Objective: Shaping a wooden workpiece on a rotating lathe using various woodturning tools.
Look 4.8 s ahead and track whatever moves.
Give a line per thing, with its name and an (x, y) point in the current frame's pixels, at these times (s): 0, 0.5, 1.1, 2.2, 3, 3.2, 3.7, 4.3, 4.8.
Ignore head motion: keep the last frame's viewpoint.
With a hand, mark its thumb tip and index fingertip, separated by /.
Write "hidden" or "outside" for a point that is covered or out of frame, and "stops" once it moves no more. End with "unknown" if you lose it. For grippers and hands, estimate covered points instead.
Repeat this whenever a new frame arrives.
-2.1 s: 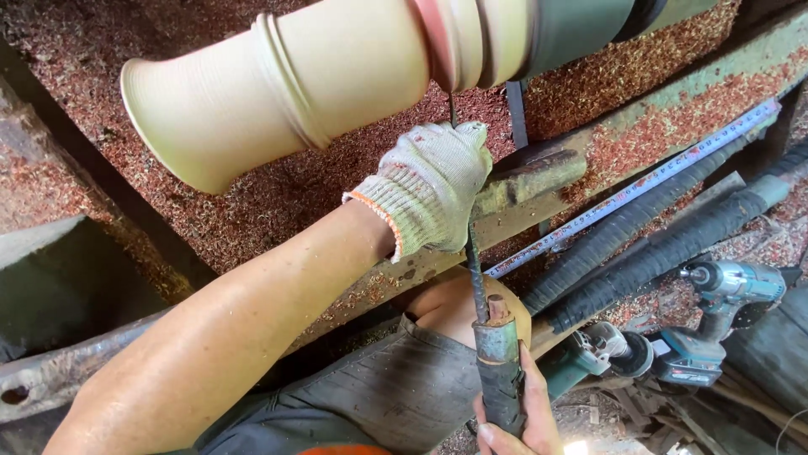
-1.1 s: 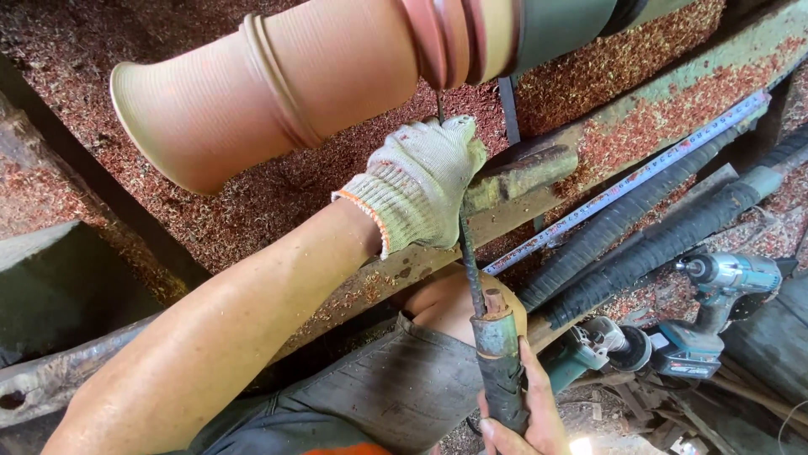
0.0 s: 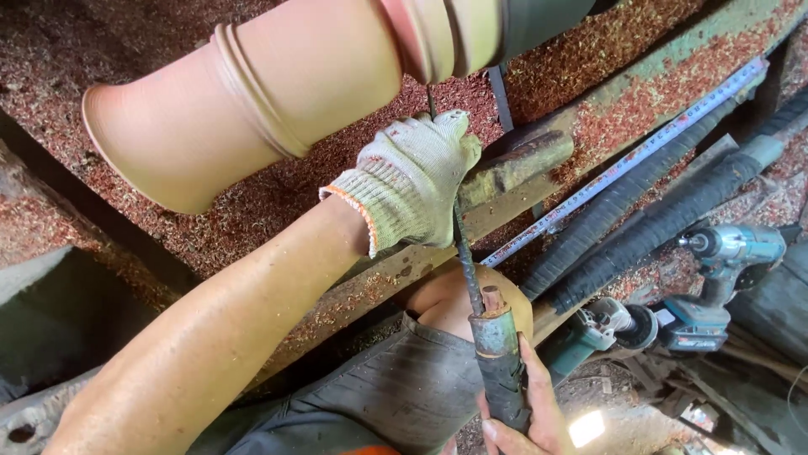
pointed turning chisel with taped handle: (499, 367) (503, 366) (499, 367) (507, 359) (525, 354) (556, 368) (544, 335) (533, 334) (528, 336)
notched wooden tool rest bar: (76, 389) (76, 389) (76, 389) (76, 389) (76, 389) (281, 268) (292, 280) stops
left hand: (429, 215)/(452, 167) (429, 219)/(450, 162) (434, 215)/(456, 164) (438, 220)/(451, 168) (460, 189)/(486, 139) (493, 181)/(493, 149) (465, 203)/(476, 149) stops
right hand: (490, 429)/(520, 337) (495, 426)/(523, 334) (487, 425)/(518, 332) (502, 420)/(531, 329) (549, 403)/(539, 325) (574, 356)/(541, 349) (548, 400)/(547, 322) (529, 394)/(524, 331) (522, 394)/(521, 330)

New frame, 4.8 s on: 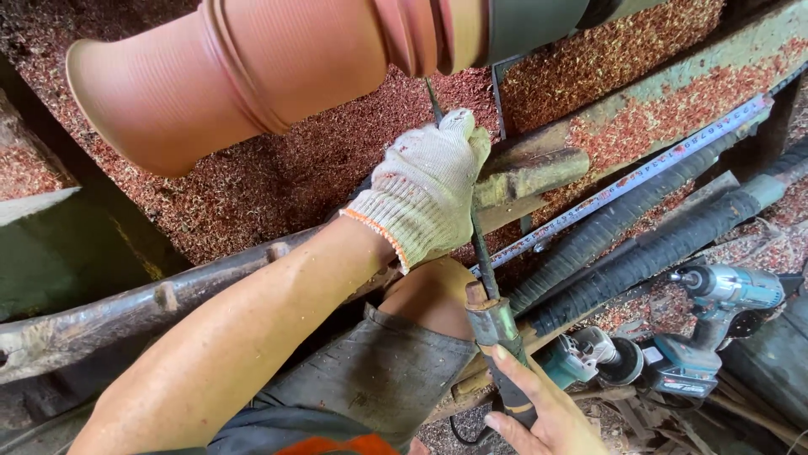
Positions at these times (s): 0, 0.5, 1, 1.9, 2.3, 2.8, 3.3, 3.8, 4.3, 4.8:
pointed turning chisel with taped handle: (505, 356) (513, 355) (513, 355) (483, 351) (474, 337) (489, 338) (523, 328) (540, 314) (512, 360) (489, 382)
left hand: (456, 203)/(473, 157) (455, 202)/(467, 154) (455, 201)/(465, 156) (405, 44)/outside (390, 45)/outside (331, 80)/outside (278, 101)/outside (261, 91)/outside (383, 73)/outside (407, 196)/(459, 141)
right hand: (491, 418)/(499, 350) (503, 417)/(508, 352) (502, 418)/(508, 350) (494, 338)/(473, 360) (487, 326)/(464, 347) (475, 391)/(500, 332) (513, 387)/(539, 310) (532, 371)/(568, 287) (536, 359)/(513, 349) (495, 435)/(506, 341)

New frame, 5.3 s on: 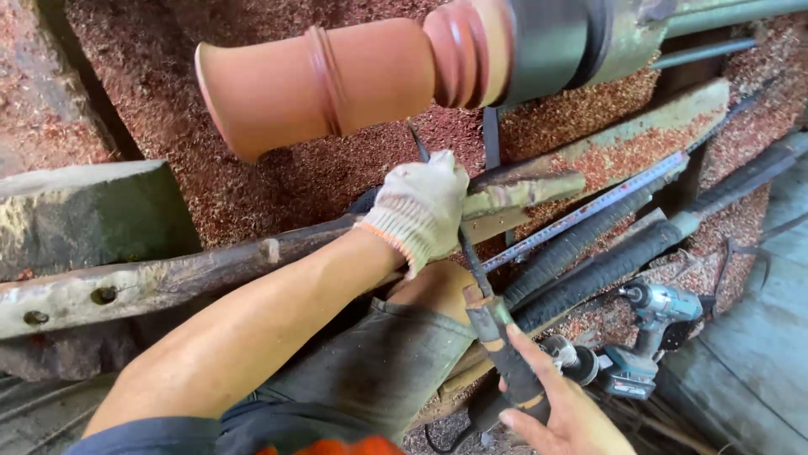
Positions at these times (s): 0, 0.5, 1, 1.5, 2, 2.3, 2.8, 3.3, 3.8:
pointed turning chisel with taped handle: (505, 354) (517, 344) (503, 347) (517, 338) (505, 342) (494, 347) (505, 375) (536, 352) (529, 320)
notched wooden tool rest bar: (275, 252) (275, 252) (275, 252) (275, 252) (275, 252) (275, 252) (275, 252) (305, 232) (260, 246)
left hand: (438, 221)/(443, 172) (446, 218)/(440, 190) (446, 217)/(442, 173) (442, 214)/(436, 191) (437, 213)/(432, 186) (446, 205)/(441, 171) (462, 198)/(496, 169) (476, 194)/(509, 160) (437, 211)/(424, 170)
right hand: (506, 421)/(514, 331) (525, 408)/(524, 324) (504, 409)/(514, 327) (526, 401)/(530, 323) (507, 403)/(514, 322) (488, 408)/(504, 330) (500, 428)/(520, 363) (539, 405)/(546, 323) (543, 375)/(539, 298)

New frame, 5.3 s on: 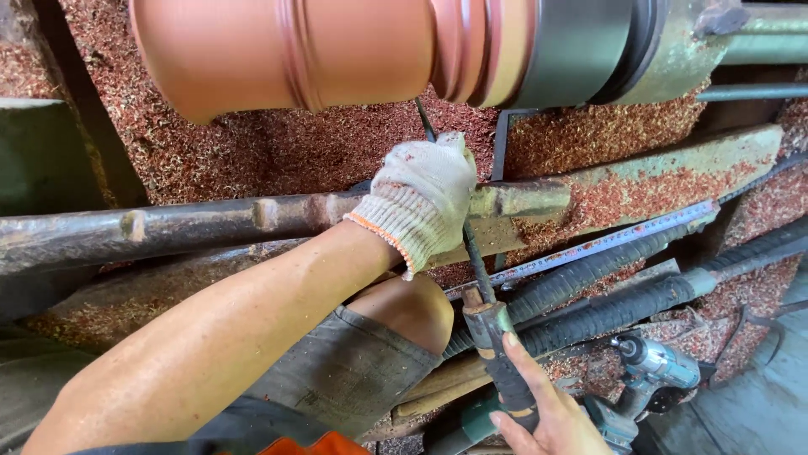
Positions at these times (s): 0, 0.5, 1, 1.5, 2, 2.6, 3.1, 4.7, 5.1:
pointed turning chisel with taped handle: (504, 363) (505, 359) (512, 381) outside (630, 350) (618, 347) stops
notched wooden tool rest bar: (246, 217) (246, 217) (246, 217) (246, 217) (246, 217) (246, 217) (246, 217) (254, 236) (170, 245)
long turning tool with thick black-wrapped handle: (568, 279) (568, 279) (568, 279) (568, 279) (568, 279) (556, 277) (550, 355) (624, 377) (624, 377)
measuring tape strip: (587, 250) (587, 250) (587, 250) (587, 250) (587, 250) (587, 250) (599, 309) (594, 268) (594, 268)
flat dark steel scraper: hidden hidden hidden hidden hidden hidden hidden (632, 347) (550, 337)
left hand: (448, 211)/(441, 164) (444, 211)/(439, 166) (432, 198)/(491, 144) (333, 109)/outside (278, 115)/outside (279, 128)/(246, 46) (268, 122)/outside (253, 279)/(280, 221) (255, 239)/(213, 107)
right hand: (498, 418)/(513, 333) (500, 418)/(516, 334) (515, 427)/(530, 370) outside (611, 372)/(664, 361) (457, 316)/(513, 319) (481, 396)/(496, 386) (624, 376)/(613, 375) unknown

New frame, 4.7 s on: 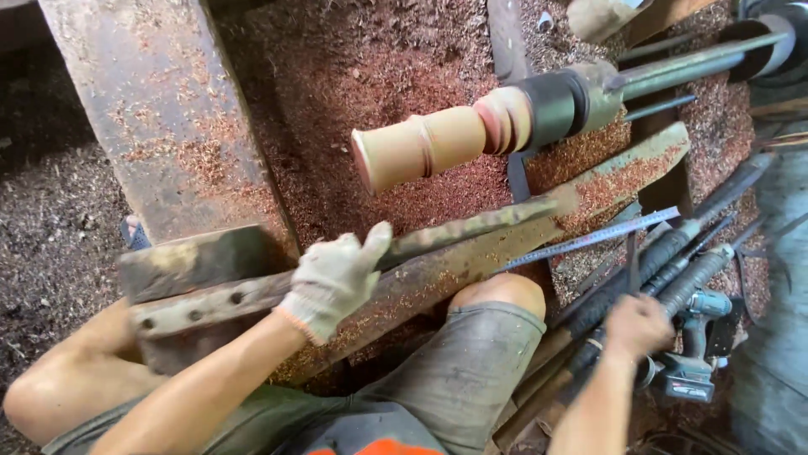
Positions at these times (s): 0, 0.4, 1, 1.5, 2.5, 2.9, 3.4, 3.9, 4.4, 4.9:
notched wooden tool rest bar: (347, 265) (292, 286) stops
flat dark steel scraper: (634, 278) (570, 280) (448, 284) (423, 259) (393, 230) (395, 232) stops
left hand: (373, 268)/(384, 226) (379, 233)/(355, 165) (366, 226)/(330, 188) (395, 239)/(403, 205) (387, 229)/(376, 199) (388, 233)/(378, 194) (388, 233)/(379, 197) (387, 234)/(381, 199) stops

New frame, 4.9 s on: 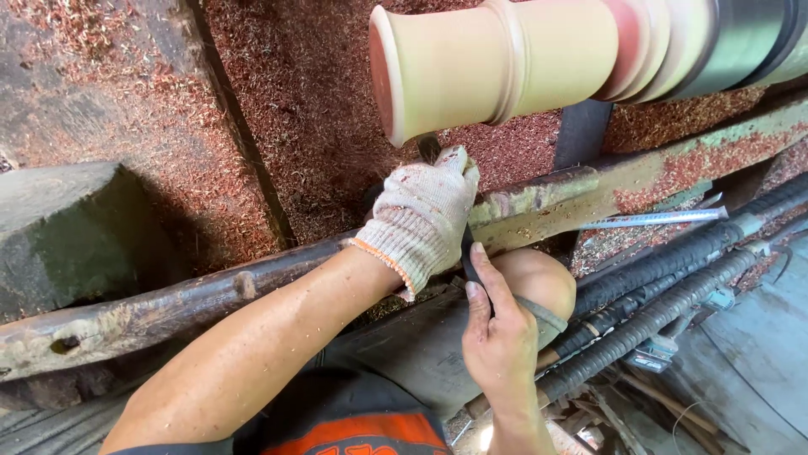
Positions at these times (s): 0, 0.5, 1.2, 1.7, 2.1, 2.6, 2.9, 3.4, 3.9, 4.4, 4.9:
right hand: (471, 284)/(476, 248) (479, 280)/(482, 246) (486, 277)/(485, 244) (490, 274)/(486, 238) (489, 277)/(486, 245) (485, 280)/(484, 247) (482, 281)/(485, 247) (477, 281)/(479, 248) (469, 281)/(474, 246) (469, 278)/(474, 246) (480, 276)/(479, 245)

